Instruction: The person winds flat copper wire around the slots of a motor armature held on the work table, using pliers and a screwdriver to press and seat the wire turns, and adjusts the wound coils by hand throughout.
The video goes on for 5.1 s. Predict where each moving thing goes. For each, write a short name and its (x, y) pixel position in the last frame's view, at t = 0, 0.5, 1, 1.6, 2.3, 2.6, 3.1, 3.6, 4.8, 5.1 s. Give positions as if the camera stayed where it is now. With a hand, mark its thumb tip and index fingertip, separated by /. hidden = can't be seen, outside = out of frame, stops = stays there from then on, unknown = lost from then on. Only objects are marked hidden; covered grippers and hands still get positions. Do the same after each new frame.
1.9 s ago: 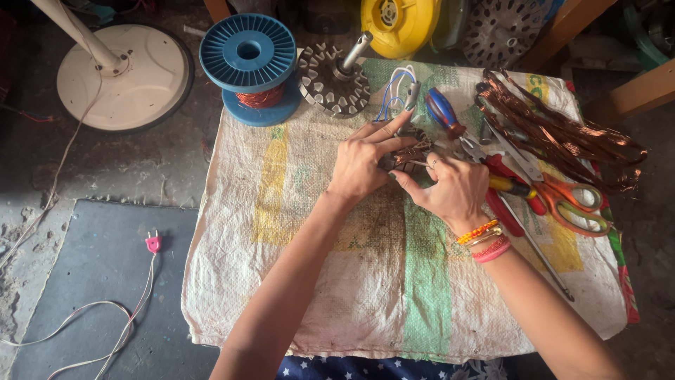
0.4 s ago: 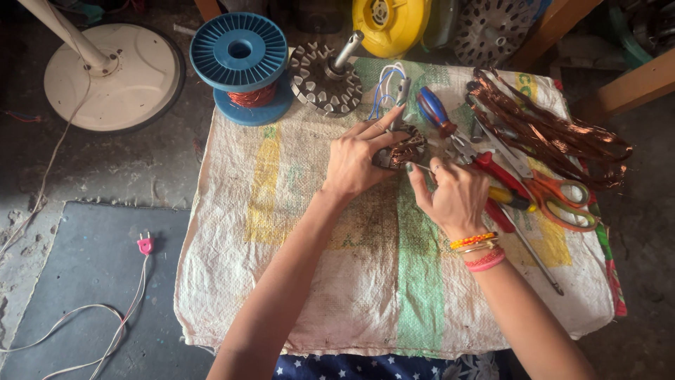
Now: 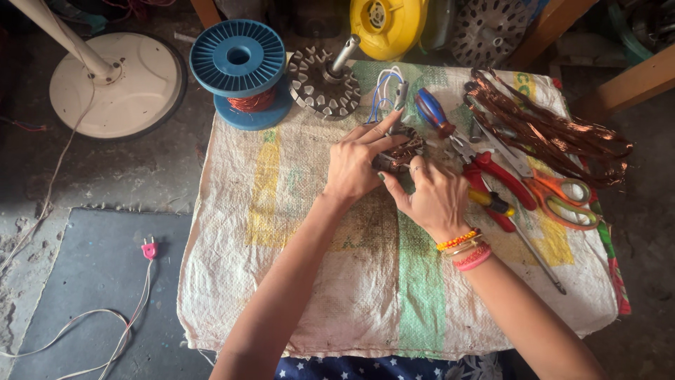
yellow and black screwdriver: (474, 194) (476, 185) (481, 181) (471, 190) (473, 188) (474, 186) (477, 181) (475, 184) (475, 180) (496, 181)
right hand: (388, 173)/(415, 171) (382, 173)/(413, 175) (387, 173)/(419, 175) (387, 175)/(412, 179) (387, 171)/(410, 174) (387, 168)/(409, 173) (383, 174)/(413, 177) (383, 174)/(414, 175) (381, 175)/(414, 176) (413, 168)/(432, 177)

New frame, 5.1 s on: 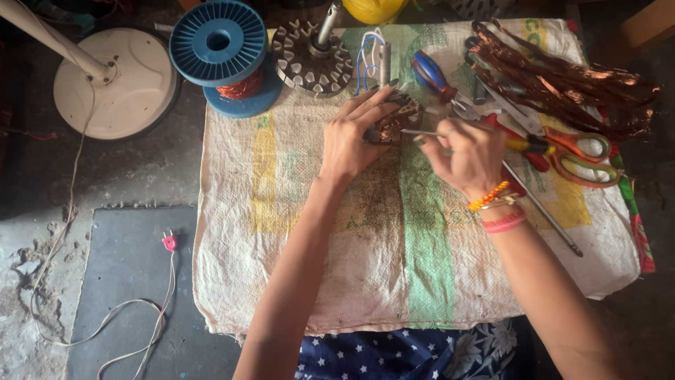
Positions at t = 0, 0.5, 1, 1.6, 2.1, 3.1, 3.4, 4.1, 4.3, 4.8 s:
motor armature with copper coils and blue-white leads: (394, 118) (393, 125) (385, 118) (379, 111) (374, 109) (389, 119) (392, 120) (392, 114) (396, 112) (397, 111)
yellow and black screwdriver: (507, 142) (512, 154) (504, 161) (503, 163) (487, 143) (492, 176) (504, 180) (501, 173) (500, 181) (486, 179)
left hand: (390, 140)/(394, 106) (403, 152)/(401, 116) (375, 129)/(389, 112) (373, 118)/(377, 103) (363, 113)/(365, 97) (370, 103)/(380, 93) (374, 105)/(381, 93) (381, 107)/(380, 97) (387, 106)/(382, 98) (382, 104)/(385, 93)
right hand: (418, 138)/(439, 145) (443, 113)/(445, 111) (428, 128)/(431, 124) (423, 141)/(425, 142) (413, 132)/(415, 127) (410, 140)/(412, 139) (411, 142)/(417, 142) (422, 135)/(422, 131) (425, 136)/(428, 134) (423, 135)/(423, 135)

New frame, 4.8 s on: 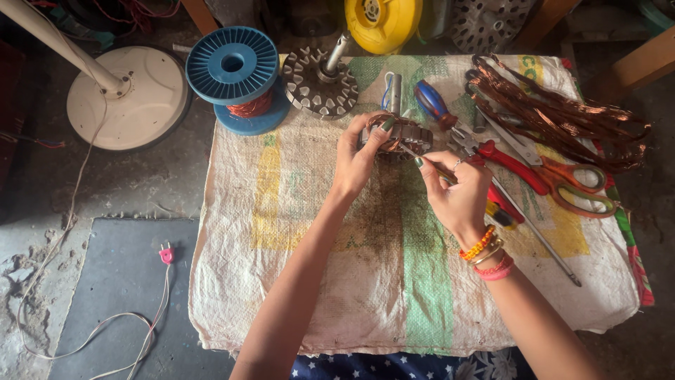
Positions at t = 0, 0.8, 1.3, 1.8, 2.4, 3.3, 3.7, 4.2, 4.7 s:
yellow and black screwdriver: (485, 205) (514, 188) (515, 167) (505, 202) (476, 203) (559, 205) (519, 218) (495, 217) (528, 219)
left hand: (385, 128)/(388, 118) (391, 131)/(390, 120) (398, 137)/(395, 121) (390, 127)/(393, 118) (391, 128)/(392, 119) (397, 131)/(400, 122) (402, 137)/(402, 124) (403, 138)/(404, 122) (414, 152)/(411, 128)
right hand: (424, 160)/(423, 159) (420, 153)/(427, 154) (420, 152)/(423, 157) (429, 156)/(427, 149) (421, 153)/(422, 149) (464, 160)/(464, 154) (443, 167)/(444, 159) (436, 159)/(442, 141) (438, 154)/(439, 141)

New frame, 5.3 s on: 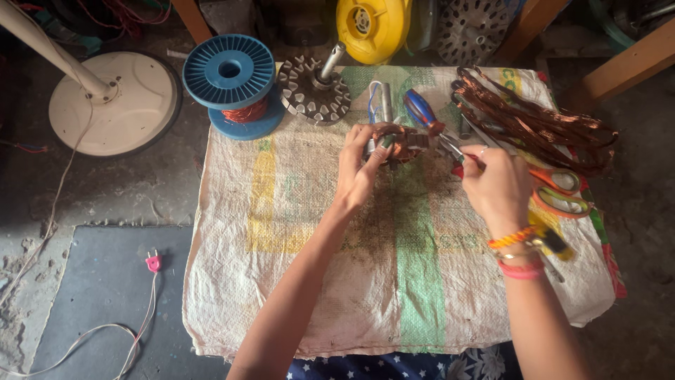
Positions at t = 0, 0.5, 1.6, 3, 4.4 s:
yellow and black screwdriver: (530, 220) (501, 209) stops
loop of copper wire: hidden hidden (401, 158) (396, 173) (400, 170)
left hand: (388, 148)/(389, 132) (393, 154)/(392, 133) (401, 173)/(394, 137) (379, 176)/(403, 149) (388, 176)/(408, 145)
right hand: (467, 160)/(463, 151) (405, 152)/(422, 117) (411, 163)/(433, 156) (408, 189)/(422, 186) (411, 181)/(425, 159)

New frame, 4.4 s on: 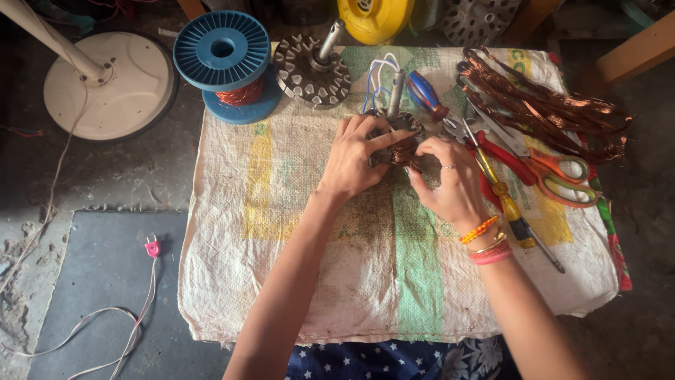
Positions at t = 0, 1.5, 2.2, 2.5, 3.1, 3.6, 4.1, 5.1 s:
motor armature with copper coils and blue-white leads: (393, 136) (393, 135) (397, 132) (397, 134) (396, 133) (395, 133) (393, 133) (379, 126)
loop of copper wire: (402, 156) (402, 156) (416, 167) (405, 158) (423, 173) (420, 180) (416, 176) (409, 169)
left hand: (389, 163)/(410, 131) (391, 169)/(408, 133) (398, 161)/(413, 125) (395, 160)/(414, 129) (392, 164)/(411, 126) (392, 165)/(410, 126) (390, 166)/(410, 125) (393, 162)/(393, 168)
right hand: (413, 168)/(427, 145) (395, 169)/(405, 170) (399, 159)/(415, 154) (393, 169)/(401, 172) (440, 181)/(466, 165) (440, 165)/(454, 155) (428, 165)/(443, 148) (420, 158)/(433, 133)

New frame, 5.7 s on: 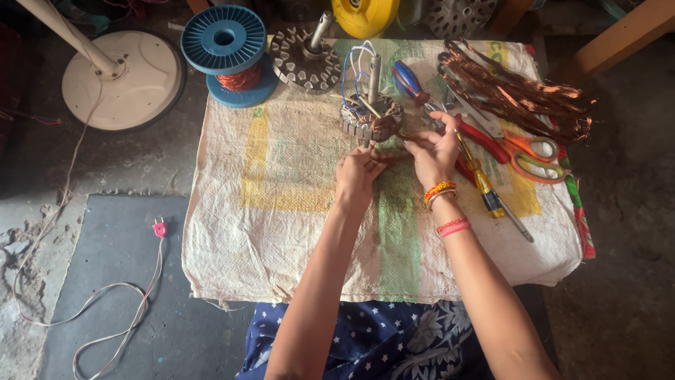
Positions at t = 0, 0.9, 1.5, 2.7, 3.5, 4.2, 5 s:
left hand: (369, 149)/(372, 147) (364, 141)/(371, 143) (366, 141)/(370, 139) (360, 149)/(377, 112) (354, 162)/(370, 112) (349, 149)/(369, 151) (333, 145)/(341, 102)
right hand: (408, 140)/(431, 112) (408, 133)/(409, 116) (400, 139)/(408, 116) (421, 164)/(433, 129) (407, 152)/(419, 125) (422, 142)/(418, 126) (398, 127)/(410, 100)

